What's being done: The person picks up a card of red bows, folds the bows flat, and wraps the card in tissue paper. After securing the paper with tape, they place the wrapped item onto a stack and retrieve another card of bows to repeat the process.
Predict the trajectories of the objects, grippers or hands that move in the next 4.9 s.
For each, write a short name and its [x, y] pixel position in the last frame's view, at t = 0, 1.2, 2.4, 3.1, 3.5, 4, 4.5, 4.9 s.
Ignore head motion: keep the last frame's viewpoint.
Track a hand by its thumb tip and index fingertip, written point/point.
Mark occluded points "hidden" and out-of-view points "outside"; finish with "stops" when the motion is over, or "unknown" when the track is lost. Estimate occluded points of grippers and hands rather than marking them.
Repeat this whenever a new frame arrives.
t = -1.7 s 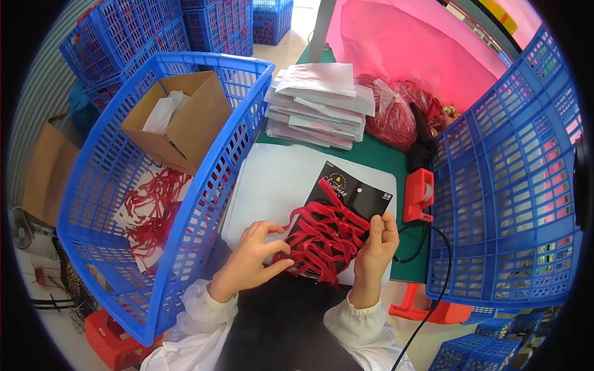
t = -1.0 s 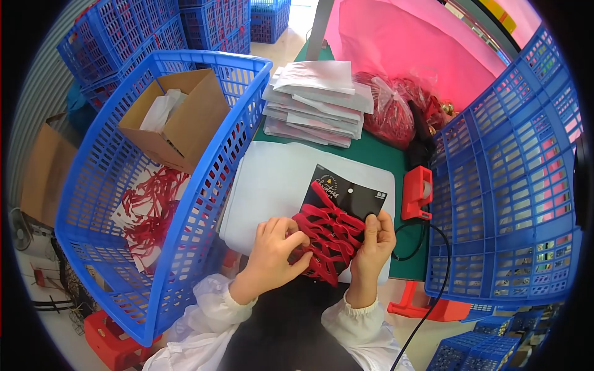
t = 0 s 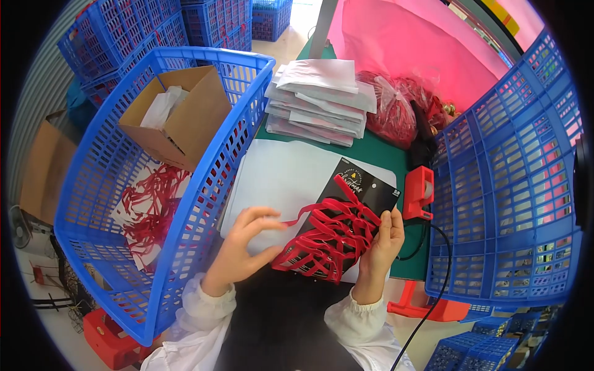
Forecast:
left hand: [277, 249]/[284, 230] [306, 234]/[308, 222] [297, 245]/[297, 237] [293, 240]/[291, 230] [289, 239]/[287, 237] [289, 249]/[284, 227] [294, 250]/[299, 233] [292, 250]/[296, 233]
right hand: [387, 213]/[382, 205] [376, 213]/[373, 206] [379, 211]/[372, 205] [382, 211]/[375, 206] [383, 212]/[376, 205] [388, 212]/[383, 206] [372, 220]/[387, 206] [372, 212]/[378, 208]

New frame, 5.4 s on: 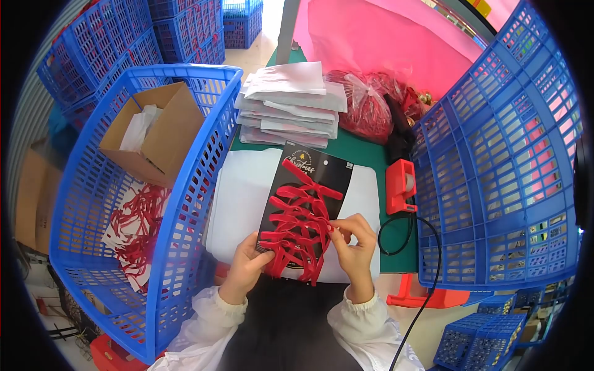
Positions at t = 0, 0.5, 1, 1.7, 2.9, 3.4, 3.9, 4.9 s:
black card of red ribbon bows: [304, 210] [299, 203] [308, 207] [311, 207] [294, 198] [304, 202] [305, 203] [300, 186]
left hand: [274, 253]/[274, 234] [272, 248]/[270, 229] [276, 252]/[276, 236] [280, 253]/[278, 235] [275, 250]/[275, 232] [291, 260]/[300, 252] [294, 262]/[293, 266] [300, 250]/[302, 256]
right hand: [328, 228]/[331, 223] [314, 262]/[314, 259] [318, 233]/[323, 224] [330, 225]/[336, 229] [313, 245]/[318, 230] [305, 253]/[303, 236] [333, 228]/[342, 211] [310, 247]/[298, 248]

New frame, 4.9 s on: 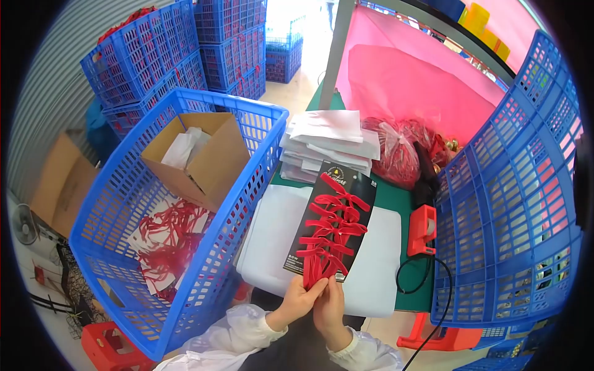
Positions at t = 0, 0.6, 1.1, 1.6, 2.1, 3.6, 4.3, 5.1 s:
black card of red ribbon bows: [332, 224] [341, 218] [317, 239] [296, 254] stops
white tissue paper sheet: [291, 237] [291, 237] [291, 237] [311, 226] [309, 228] [317, 243] [317, 244] [329, 242]
left hand: [325, 280]/[326, 285] [318, 295]/[314, 294] [259, 289]/[251, 279] [248, 285]/[242, 282] [242, 285]/[240, 287] [241, 285]/[234, 280] [250, 260]/[250, 260] [254, 250]/[253, 252]
right hand: [334, 279]/[323, 279] [347, 269]/[323, 258] [365, 257]/[358, 266] [339, 244]/[343, 256] [340, 242]/[342, 249] [323, 313]/[324, 309] [339, 294]/[344, 271] [358, 308]/[379, 281]

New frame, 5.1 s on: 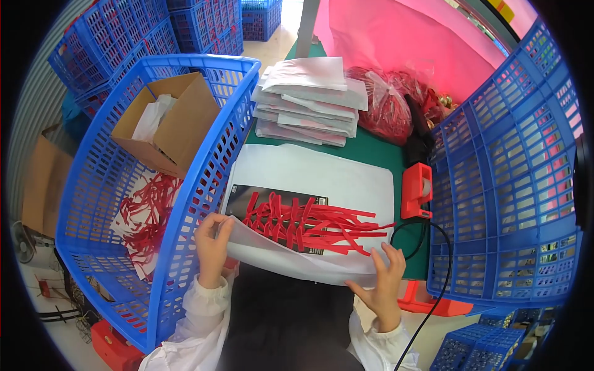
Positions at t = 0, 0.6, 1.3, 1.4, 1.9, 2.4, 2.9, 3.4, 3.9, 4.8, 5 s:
white tissue paper sheet: [311, 209] [312, 207] [315, 209] [315, 209] [317, 210] [314, 229] [315, 227] [310, 225] [307, 225] stops
left hand: [230, 221]/[229, 223] [229, 218]/[229, 221] [229, 218]/[228, 222] [230, 218]/[229, 221] [229, 217]/[229, 220] [230, 215]/[229, 219] [236, 210]/[232, 208] [237, 210]/[227, 194] [236, 207]/[229, 192] [234, 206]/[229, 189] [279, 231]/[279, 204]
right hand: [350, 280]/[372, 251] [395, 261]/[399, 245] [390, 267]/[397, 247] [389, 269]/[398, 246] [391, 261]/[393, 256] [402, 238]/[398, 245] [395, 230]/[395, 236] [336, 218]/[343, 198] [321, 215]/[329, 196] [293, 228]/[305, 200] [293, 228]/[305, 200]

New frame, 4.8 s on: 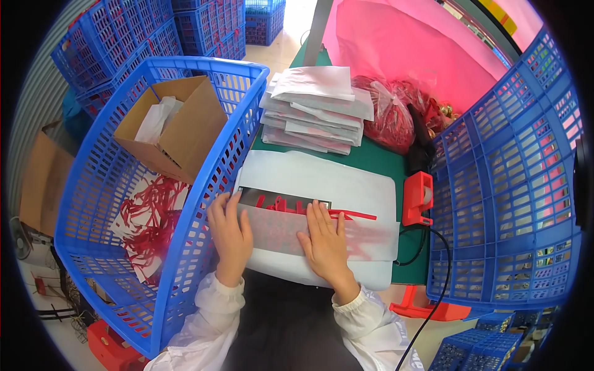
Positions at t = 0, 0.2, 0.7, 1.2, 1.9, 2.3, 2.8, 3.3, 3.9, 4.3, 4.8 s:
left hand: [242, 212]/[237, 195] [286, 237]/[286, 210] unknown
right hand: [299, 234]/[311, 207] [299, 234]/[311, 207] [314, 200]/[329, 170] [320, 188]/[331, 165] [322, 225]/[323, 227] [347, 217]/[343, 203] [405, 204]/[404, 199] [404, 211]/[403, 200] [413, 221]/[416, 219] [428, 226]/[433, 218] [430, 217]/[427, 215]

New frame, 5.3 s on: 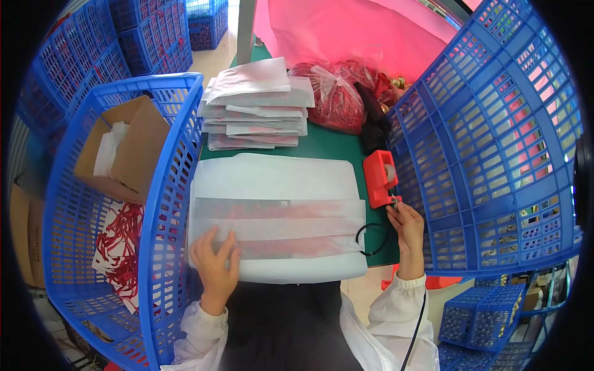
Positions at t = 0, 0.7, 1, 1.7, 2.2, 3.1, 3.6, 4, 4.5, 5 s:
white tissue paper sheet: [279, 228] [279, 228] [279, 228] [279, 228] [279, 228] [282, 226] [265, 223] [248, 227] [244, 227] [243, 227]
small piece of clear tape: [394, 203] [397, 203] [392, 205] [235, 238] hidden hidden hidden hidden hidden hidden
left hand: [235, 252]/[232, 235] [222, 255]/[220, 236] [219, 254]/[219, 238] [220, 250]/[220, 238] [218, 251]/[220, 239] [291, 258]/[288, 222] [294, 264]/[286, 229] [284, 265]/[277, 240] [278, 272]/[273, 260] [220, 262]/[214, 248]
right hand: [401, 203]/[395, 204] [400, 202]/[396, 204] [389, 208]/[385, 207] [234, 241]/[239, 232] [311, 214]/[322, 189] [355, 211]/[357, 213] [259, 201]/[270, 204] [221, 217]/[222, 217] [218, 218]/[220, 216] [202, 215]/[214, 219]

